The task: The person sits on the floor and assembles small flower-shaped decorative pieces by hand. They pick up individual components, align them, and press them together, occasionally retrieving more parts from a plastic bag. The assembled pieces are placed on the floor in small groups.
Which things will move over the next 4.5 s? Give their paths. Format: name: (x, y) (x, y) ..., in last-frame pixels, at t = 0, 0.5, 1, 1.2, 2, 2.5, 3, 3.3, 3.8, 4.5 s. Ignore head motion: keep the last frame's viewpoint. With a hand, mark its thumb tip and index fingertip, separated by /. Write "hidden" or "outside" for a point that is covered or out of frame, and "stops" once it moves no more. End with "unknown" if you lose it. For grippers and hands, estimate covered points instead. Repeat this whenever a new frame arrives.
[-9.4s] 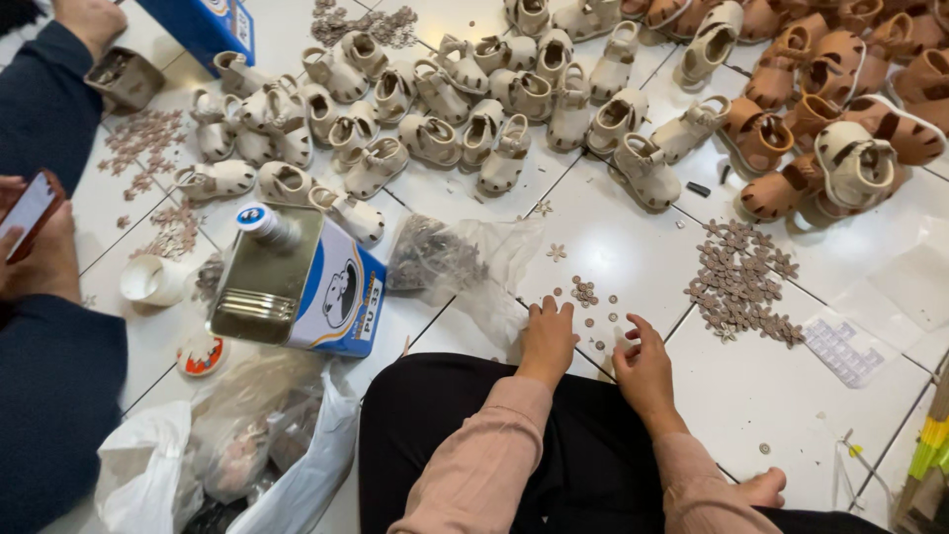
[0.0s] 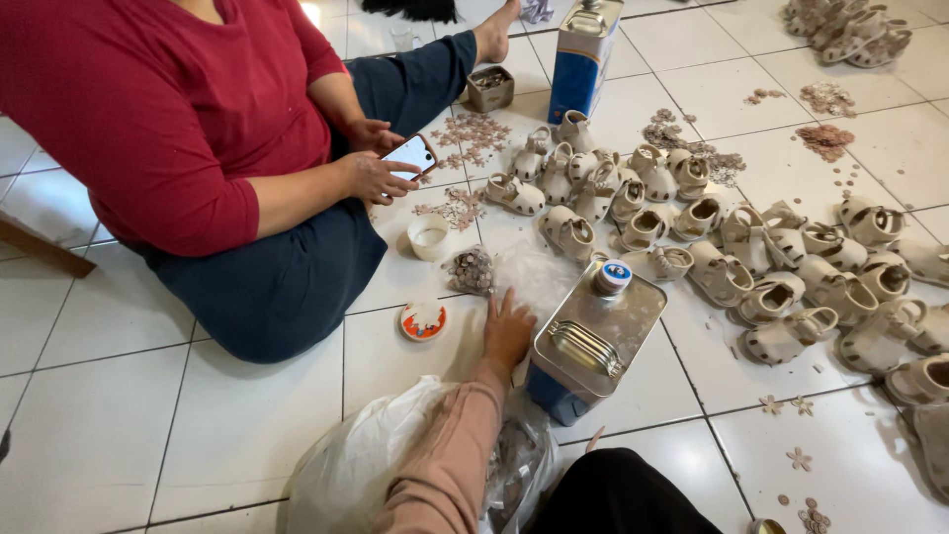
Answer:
white plastic bag: (400, 460) (400, 460) (400, 460) (400, 497) (396, 499) (401, 502) (394, 497) (388, 489) (396, 491) (370, 527)
small empty clear plastic bag: (531, 279) (446, 307) (396, 354) stops
clear bag of dark pieces: (516, 460) (516, 460) (516, 460) (516, 460) (497, 446) (500, 448) (490, 426) (490, 426) (512, 422) (508, 450)
clear bag of pink flower pieces: hidden hidden hidden hidden outside outside outside (451, 468) (424, 484) outside
left hand: (537, 306)/(542, 295) (428, 331)/(415, 332) (395, 444)/(388, 429) (496, 485)/(501, 460) outside/(381, 501) (401, 507)/(379, 471) (341, 495)/(340, 474) (328, 499)/(331, 487) (332, 530)/(349, 507) outside

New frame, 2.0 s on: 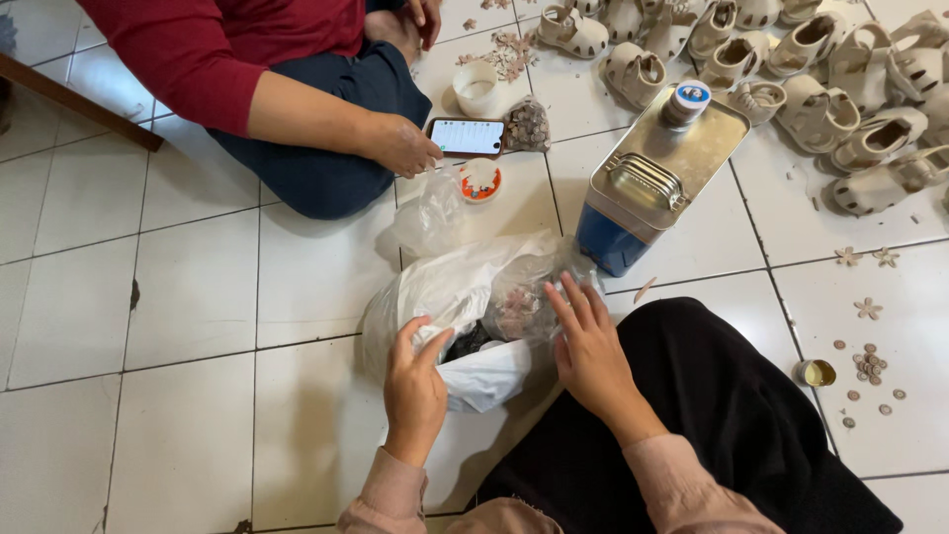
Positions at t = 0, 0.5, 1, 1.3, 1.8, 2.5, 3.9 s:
white plastic bag: (452, 319) (457, 319) (451, 319) (445, 316) (452, 318) (431, 345) (435, 338)
clear bag of dark pieces: (546, 289) (549, 293) (539, 272) (539, 272) (562, 269) (557, 287) (585, 289)
clear bag of pink flower pieces: (512, 311) (512, 311) (512, 311) (503, 271) (477, 293) (453, 337) (459, 341)
left hand: (425, 360)/(440, 332) (457, 337)/(436, 306) (405, 325)/(402, 307) (393, 329)/(395, 319) (399, 350)/(412, 335) (379, 397)/(382, 381) (466, 356)/(465, 325)
right hand: (558, 340)/(549, 284) (533, 373)/(535, 291) (453, 350)/(473, 278) (441, 369)/(478, 272) (535, 321)/(572, 255) (600, 340)/(625, 289) (569, 371)/(587, 299)

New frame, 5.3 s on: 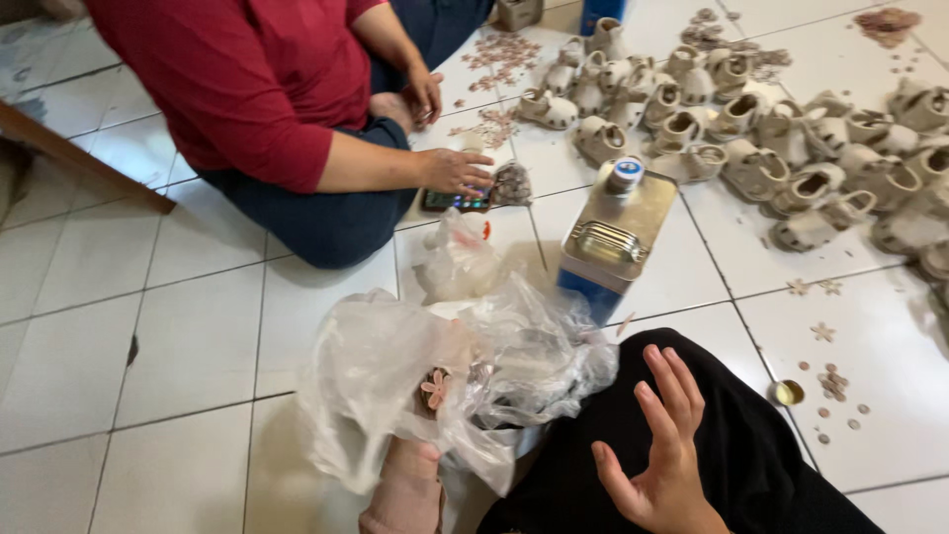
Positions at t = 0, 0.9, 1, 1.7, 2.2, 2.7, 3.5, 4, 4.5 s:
clear bag of pink flower pieces: (415, 389) (819, 423) (834, 392) (780, 323) (772, 331) (700, 274) (715, 275) (697, 281) (697, 281)
handful of flower pieces: hidden hidden hidden (807, 311) (824, 308) (837, 366) (776, 351) stops
left hand: (435, 347)/(462, 325) (766, 431)/(772, 383) (798, 392)/(798, 364) (705, 300)/(749, 307) (697, 309)/(737, 319) (649, 269)/(677, 263) (647, 274)/(658, 280) (677, 293)/(650, 268) (757, 317)/(759, 301)
right hand: (597, 439)/(636, 384) (778, 409)/(804, 374) (792, 393)/(819, 357) (831, 324)/(846, 305) (849, 318)/(877, 304) (858, 355)/(891, 346) (686, 302)/(776, 262) (805, 434)/(849, 407) (739, 462)/(805, 422)

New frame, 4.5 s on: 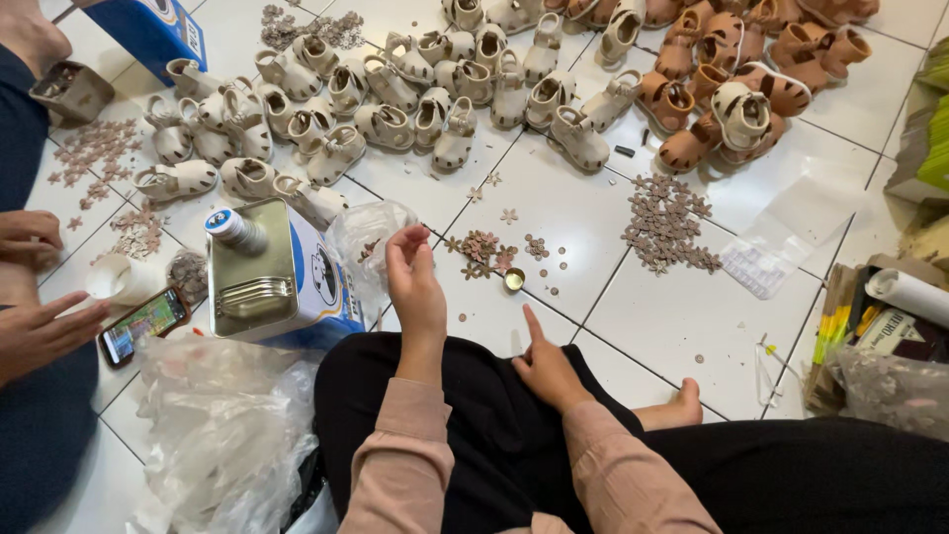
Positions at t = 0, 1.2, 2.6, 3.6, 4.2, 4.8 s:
left hand: (428, 245)/(424, 231) (495, 297)/(496, 293) (505, 278)/(506, 274) (519, 284)/(514, 268) stops
right hand: (510, 348)/(525, 286) (539, 321)/(537, 290) (547, 311)/(528, 291) stops

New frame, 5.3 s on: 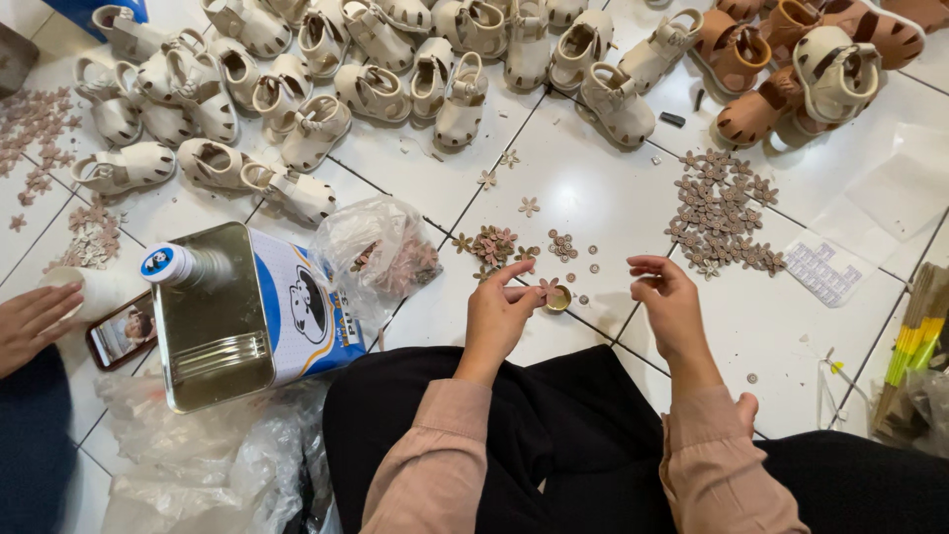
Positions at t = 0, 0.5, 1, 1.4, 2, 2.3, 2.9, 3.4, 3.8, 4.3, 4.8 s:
pink flower piece: (547, 289) (551, 289) (551, 290) (558, 290) (556, 296) (555, 297) (557, 292) (597, 206) stops
pink flower piece: hidden hidden hidden hidden hidden hidden hidden hidden hidden (515, 278) (533, 290)
left hand: (540, 289)/(533, 262) (541, 289)/(533, 261) (544, 289)/(531, 257) (549, 289)/(536, 261) (550, 291)/(534, 261) (544, 286)/(530, 259) (542, 288)/(518, 254) (515, 267)/(510, 262) (534, 259)/(521, 246) (513, 283)/(505, 272) (520, 297)/(523, 286)
right hand: (627, 282)/(627, 252) (572, 275)/(575, 239) (563, 290)/(591, 233) (572, 281)/(600, 232) (575, 281)/(568, 255) (575, 280)/(567, 257) (572, 273)/(579, 245) (603, 265)/(610, 242) (592, 276)/(597, 252) (603, 297)/(589, 273) (587, 320)/(556, 297)

